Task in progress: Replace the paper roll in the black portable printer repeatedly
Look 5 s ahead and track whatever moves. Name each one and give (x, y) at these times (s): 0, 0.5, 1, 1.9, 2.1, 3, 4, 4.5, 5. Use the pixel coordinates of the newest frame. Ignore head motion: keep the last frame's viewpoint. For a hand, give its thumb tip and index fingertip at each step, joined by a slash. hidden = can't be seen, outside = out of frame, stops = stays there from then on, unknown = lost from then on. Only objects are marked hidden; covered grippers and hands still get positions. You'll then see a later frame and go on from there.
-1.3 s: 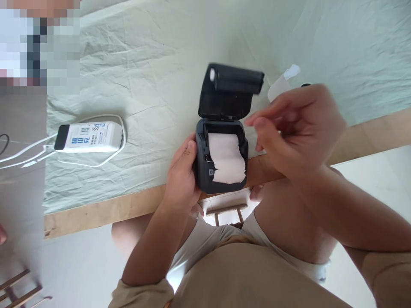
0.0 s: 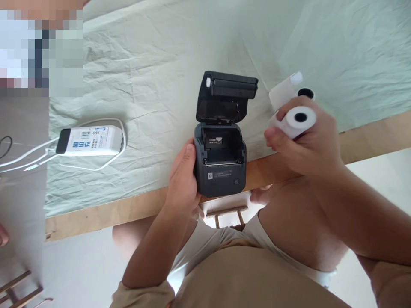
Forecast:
white paper roll with narrow core: (294, 122) (260, 123) stops
thin paper roll with wide black core: (291, 94) (291, 94) (297, 95) (287, 103) (292, 102) (277, 119) (217, 146) (222, 157) (225, 159)
left hand: (192, 138)/(208, 145) (195, 135)/(211, 142) (192, 136)/(208, 145) (192, 136)/(207, 141) (191, 136)/(206, 145) (210, 141)/(212, 143) (210, 145)/(211, 139) (226, 159)/(213, 141) (228, 164)/(212, 141)
right hand: (256, 130)/(273, 129) (271, 121)/(280, 100) (286, 108)/(293, 87) (278, 119)/(277, 95) (280, 117)/(283, 84) (265, 131)/(270, 86) (247, 135)/(227, 142) (244, 154)/(252, 161) (274, 135)/(288, 162)

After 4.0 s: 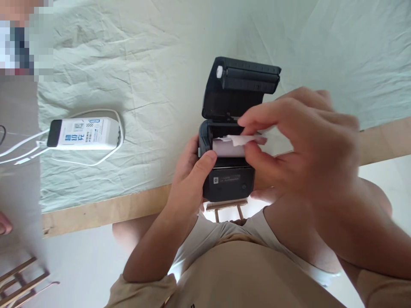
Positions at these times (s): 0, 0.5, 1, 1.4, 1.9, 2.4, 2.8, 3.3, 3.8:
thin paper roll with wide black core: (230, 146) (231, 156) (233, 158) (237, 183) (235, 178) (234, 176) (235, 182) (231, 152) (233, 147)
left hand: (216, 142)/(216, 135) (234, 159)/(219, 137) (236, 164)/(217, 137) (230, 152)/(221, 136) (226, 145)/(221, 137) (203, 133)/(216, 139) (201, 134)/(215, 145) (202, 131)/(212, 139) (200, 129)/(219, 137)
right hand: (261, 132)/(238, 140) (259, 155)/(270, 164) (300, 135)/(310, 166) (241, 157)/(279, 167) (240, 154)/(273, 165) (239, 153)/(270, 160) (244, 165)/(275, 154) (268, 127)/(271, 146) (239, 153)/(234, 148)

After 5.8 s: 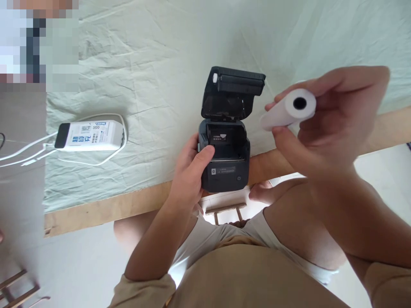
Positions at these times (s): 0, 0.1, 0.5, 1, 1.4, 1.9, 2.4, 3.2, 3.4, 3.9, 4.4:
white paper roll with narrow core: (289, 110) (273, 117) (226, 137) (226, 147) (226, 150) (231, 171) (229, 167) (227, 155) (224, 144) (231, 147) (261, 118)
left hand: (216, 137)/(215, 136) (217, 137)/(214, 136) (217, 141)/(213, 138) (216, 139)/(213, 139) (227, 152)/(209, 125) (222, 151)/(208, 127) (210, 136)/(211, 123) (195, 131)/(203, 142) (197, 130)/(204, 139) (208, 136)/(216, 141) (199, 132)/(211, 135)

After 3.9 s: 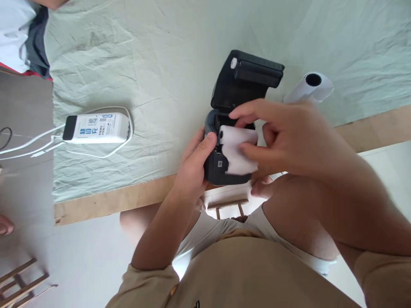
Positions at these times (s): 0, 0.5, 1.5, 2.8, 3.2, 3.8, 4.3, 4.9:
white paper roll with narrow core: (238, 139) (269, 110) (266, 107) stops
thin paper roll with wide black core: (306, 88) (306, 88) (306, 88) (232, 144) (233, 143) (235, 157) (236, 153) (235, 158)
left hand: (217, 126)/(224, 132) (207, 123)/(218, 126) (208, 121)/(219, 128) (234, 146)/(218, 123) (233, 148)/(218, 124) (230, 130)/(230, 133) (231, 131)/(229, 130) (228, 126)/(224, 124)
right hand: (250, 142)/(232, 122) (250, 121)/(255, 110) (290, 107)/(314, 38) (272, 118)/(275, 85) (284, 111)/(293, 94) (238, 134)/(268, 143) (236, 129)/(264, 140) (246, 128)/(266, 145)

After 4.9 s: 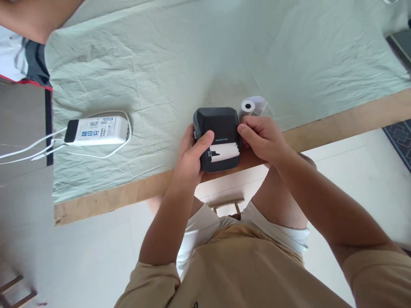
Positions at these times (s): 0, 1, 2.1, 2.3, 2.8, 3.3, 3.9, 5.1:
white paper roll with narrow core: (248, 109) (248, 109) (248, 109) (248, 109) (248, 109) (249, 110) (251, 107) (218, 130)
thin paper roll with wide black core: (223, 151) (221, 152) (305, 70) (307, 88) (285, 90) (281, 91) stops
left hand: (214, 123)/(213, 123) (197, 122)/(203, 136) (202, 123)/(209, 128) (204, 123)/(209, 120) (203, 123)/(211, 126) (205, 124)/(211, 128) (205, 122)/(209, 126) (208, 126)/(210, 129)
right hand: (230, 125)/(250, 140) (229, 146)/(254, 141) (290, 63)/(289, 65) (285, 87)/(294, 95) (277, 101)/(284, 72) (240, 118)/(243, 98) (248, 115)/(251, 90) (230, 123)/(225, 132)

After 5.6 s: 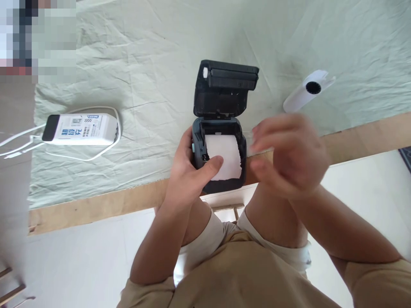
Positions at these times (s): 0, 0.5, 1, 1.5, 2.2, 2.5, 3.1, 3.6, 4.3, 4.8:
white paper roll with narrow core: (222, 149) (229, 169) (226, 171) (227, 172) (227, 176) (227, 174) (227, 174) (226, 173) (223, 172) (226, 150)
left hand: (223, 154)/(208, 129) (230, 158)/(208, 128) (219, 138)/(215, 131) (216, 142)/(215, 132) (219, 139)/(219, 137) (219, 140)/(218, 135) (218, 140)/(217, 132) (215, 140)/(216, 131) (193, 129)/(204, 145) (193, 127)/(213, 139)
right hand: (246, 158)/(244, 152) (237, 146)/(234, 117) (229, 148)/(225, 115) (228, 152)/(225, 116) (229, 153)/(227, 119) (230, 151)/(227, 119) (230, 152)/(228, 118) (230, 153)/(226, 120) (226, 163)/(228, 119) (239, 123)/(246, 129)

